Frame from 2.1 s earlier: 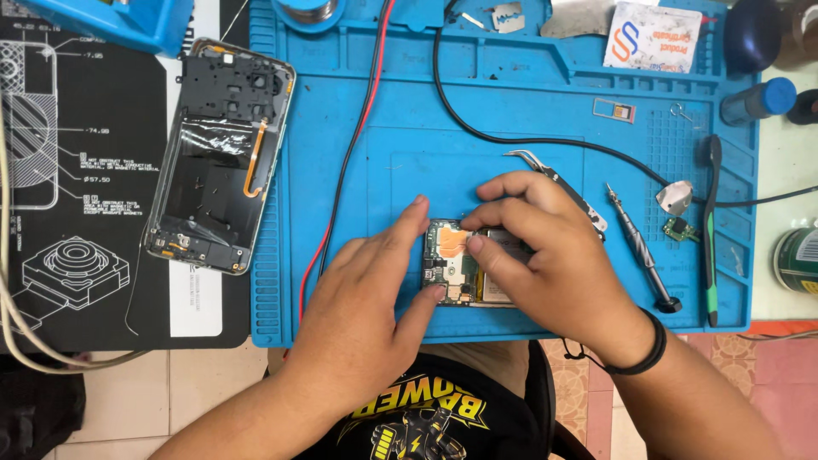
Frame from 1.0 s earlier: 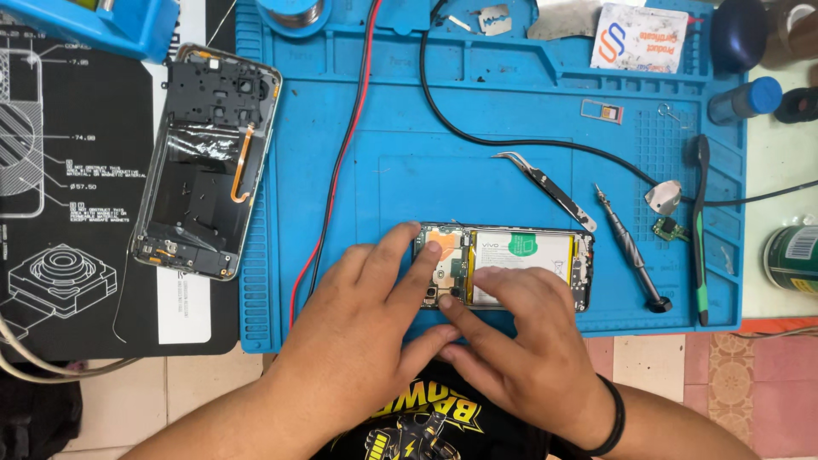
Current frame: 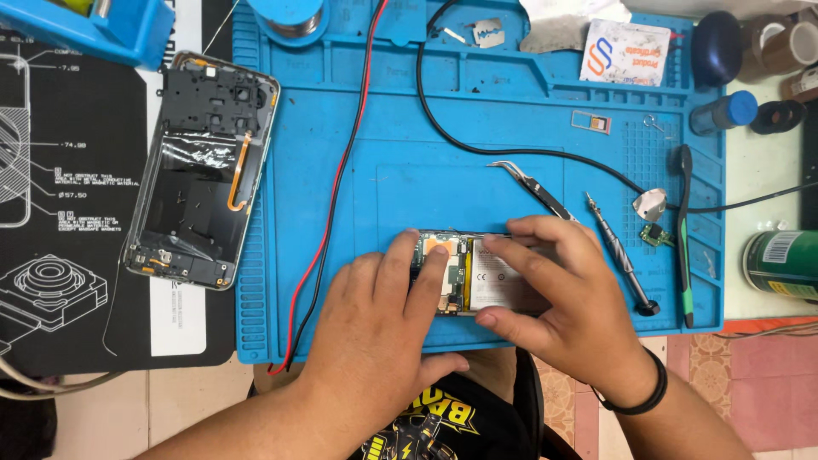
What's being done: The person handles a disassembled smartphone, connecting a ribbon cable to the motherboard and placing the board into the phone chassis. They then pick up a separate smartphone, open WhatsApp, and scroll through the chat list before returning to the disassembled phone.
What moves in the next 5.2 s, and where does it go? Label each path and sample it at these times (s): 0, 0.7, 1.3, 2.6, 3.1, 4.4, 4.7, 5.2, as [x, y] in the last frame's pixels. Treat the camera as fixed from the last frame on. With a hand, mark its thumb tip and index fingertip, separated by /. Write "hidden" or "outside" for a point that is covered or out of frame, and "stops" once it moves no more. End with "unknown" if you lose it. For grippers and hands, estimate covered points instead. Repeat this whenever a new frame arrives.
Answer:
disassembled phone with exposed battery: [501, 273] [498, 278] [497, 284] [495, 289] [492, 290] [486, 280] stops
left hand: [460, 367]/[438, 249] [455, 364]/[439, 254] [460, 365]/[434, 259] [450, 365]/[437, 266] [449, 358]/[433, 264] [435, 349]/[423, 262] [430, 354]/[426, 261] [443, 360]/[425, 260]
right hand: [475, 321]/[490, 241] [463, 335]/[466, 273] [442, 337]/[461, 270] [442, 336]/[463, 285] [436, 334]/[459, 281] [421, 326]/[453, 269] [416, 333]/[448, 270] [417, 362]/[453, 272]

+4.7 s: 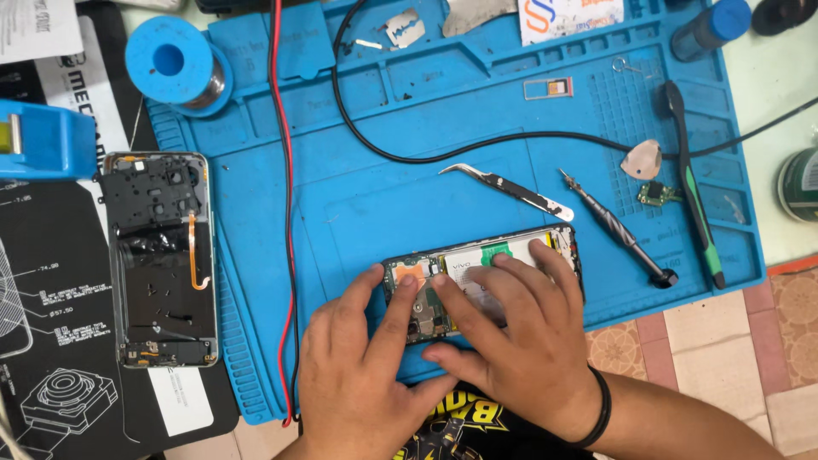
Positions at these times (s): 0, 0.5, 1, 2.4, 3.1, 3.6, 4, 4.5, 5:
disassembled phone with exposed battery: [482, 284] [481, 279] [479, 275] [487, 270] [486, 261] [485, 262] [483, 261] [484, 266] [477, 268]
left hand: [445, 363]/[413, 276] [459, 368]/[412, 275] [460, 365]/[410, 273] [472, 358]/[418, 264] [475, 354]/[424, 262] [477, 350]/[423, 259] [472, 357]/[431, 269] [477, 361]/[430, 276] [479, 358]/[420, 273]
right hand: [419, 351]/[438, 280] [427, 380]/[445, 279] [425, 383]/[441, 268] [467, 366]/[453, 297] [477, 346]/[464, 291] [473, 356]/[453, 285] [487, 361]/[463, 284] [486, 287]/[486, 273] [454, 288]/[475, 278]

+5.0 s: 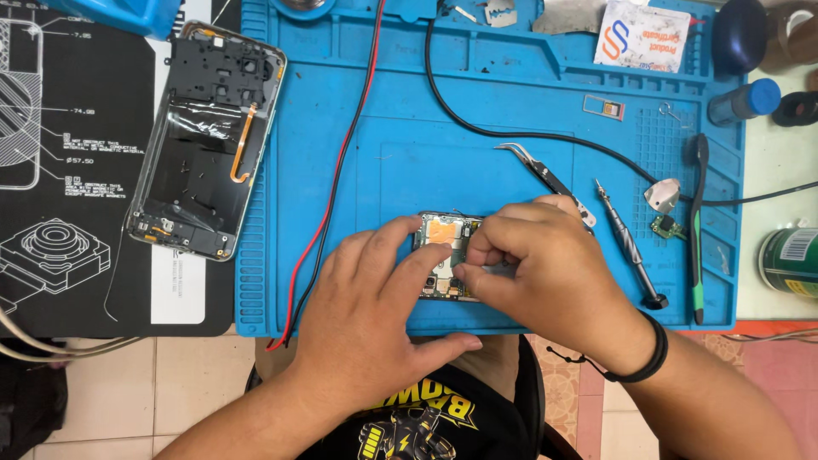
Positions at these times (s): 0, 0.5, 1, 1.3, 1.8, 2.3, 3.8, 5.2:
left hand: [469, 343]/[441, 247] [471, 347]/[444, 251] [472, 345]/[442, 250] [474, 346]/[441, 239] [470, 355]/[443, 233] [466, 349]/[439, 233] [473, 350]/[448, 236] [450, 340]/[427, 243]
right hand: [463, 273]/[487, 268] [466, 279]/[491, 272] [469, 268]/[491, 260] [495, 253]/[499, 223] [491, 257]/[484, 225] [489, 213]/[488, 199] [470, 225]/[472, 214] [424, 298]/[458, 243]

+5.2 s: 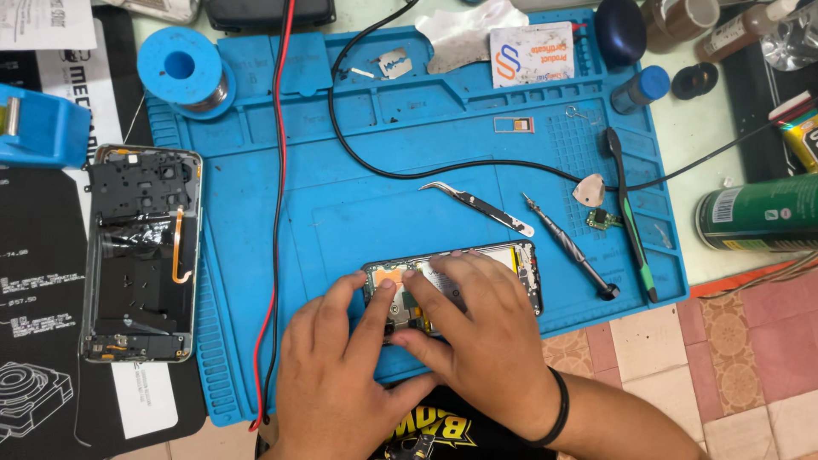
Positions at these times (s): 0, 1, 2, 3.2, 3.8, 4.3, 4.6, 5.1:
disassembled phone with exposed battery: [451, 289] [443, 316] [378, 363] [359, 338] [294, 378] [314, 361] [376, 272] [398, 277]
left hand: [431, 370]/[384, 285] [438, 378]/[341, 262] [466, 339]/[420, 235] [427, 391]/[295, 255] [422, 353]/[323, 247] [93, 365]/outside outside outside
right hand: [393, 339]/[413, 278] [462, 331]/[428, 246] [435, 312]/[422, 258] [437, 324]/[404, 287] [416, 269]/[390, 265] [406, 242]/[402, 230] [446, 220]/[431, 205] [472, 190]/[458, 178]

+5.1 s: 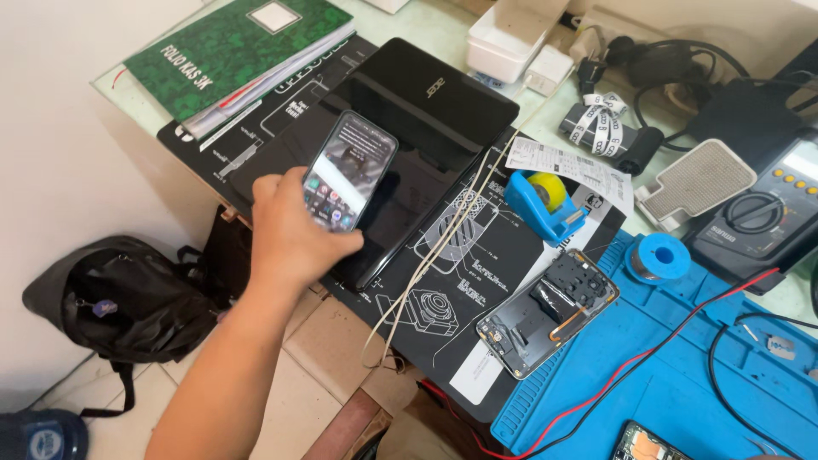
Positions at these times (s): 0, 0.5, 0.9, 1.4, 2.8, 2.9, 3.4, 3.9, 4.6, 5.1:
smartphone in a dark green case: [348, 172] [441, 248] [560, 324] [645, 369] [691, 373] [696, 374] [698, 375] [695, 349] [762, 353] [762, 354]
left hand: [355, 236]/[305, 172] [421, 309]/[368, 229] [500, 371]/[463, 278] [551, 405]/[532, 306] [592, 419]/[557, 310] [593, 420]/[558, 313] [601, 421]/[563, 313] [619, 406]/[571, 300] [642, 445]/[610, 296] [622, 429]/[586, 298]
right hand: outside/[686, 442] outside/[720, 435] [679, 420]/[697, 338] [698, 360]/[719, 331] [704, 365]/[761, 317] [703, 366]/[764, 316] [714, 365]/[765, 317] [724, 370]/[735, 297] outside/[747, 277] outside/[757, 277]

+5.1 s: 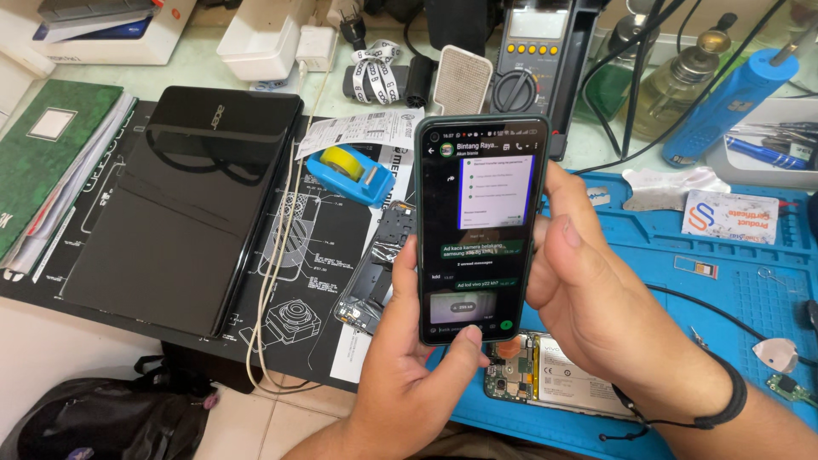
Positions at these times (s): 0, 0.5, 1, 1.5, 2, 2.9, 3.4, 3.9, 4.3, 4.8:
smartphone in a dark green case: [478, 230] [465, 230] [465, 228] [459, 227] [450, 231] hidden hidden hidden hidden hidden
pair of red and black test leads: [533, 158] [533, 158] [533, 158] [533, 158] [533, 158] [533, 158] [533, 158] [533, 158] [533, 158] [444, 260]
small green circuit board: [787, 386] [787, 386] [787, 386] [787, 386] [787, 386] hidden hidden hidden [799, 392] [799, 413]
left hand: [473, 338]/[410, 240] [472, 342]/[408, 234] [496, 352]/[398, 235] [492, 347]/[395, 234] [512, 342]/[388, 223] unknown
right hand: [570, 220]/[503, 157] [521, 268]/[501, 157] [509, 253]/[498, 148] [529, 236]/[501, 161] [540, 249]/[491, 159] [615, 219]/[576, 197] [736, 334]/[724, 303] [795, 391]/[795, 365] [812, 417]/[814, 389] [813, 436]/outside

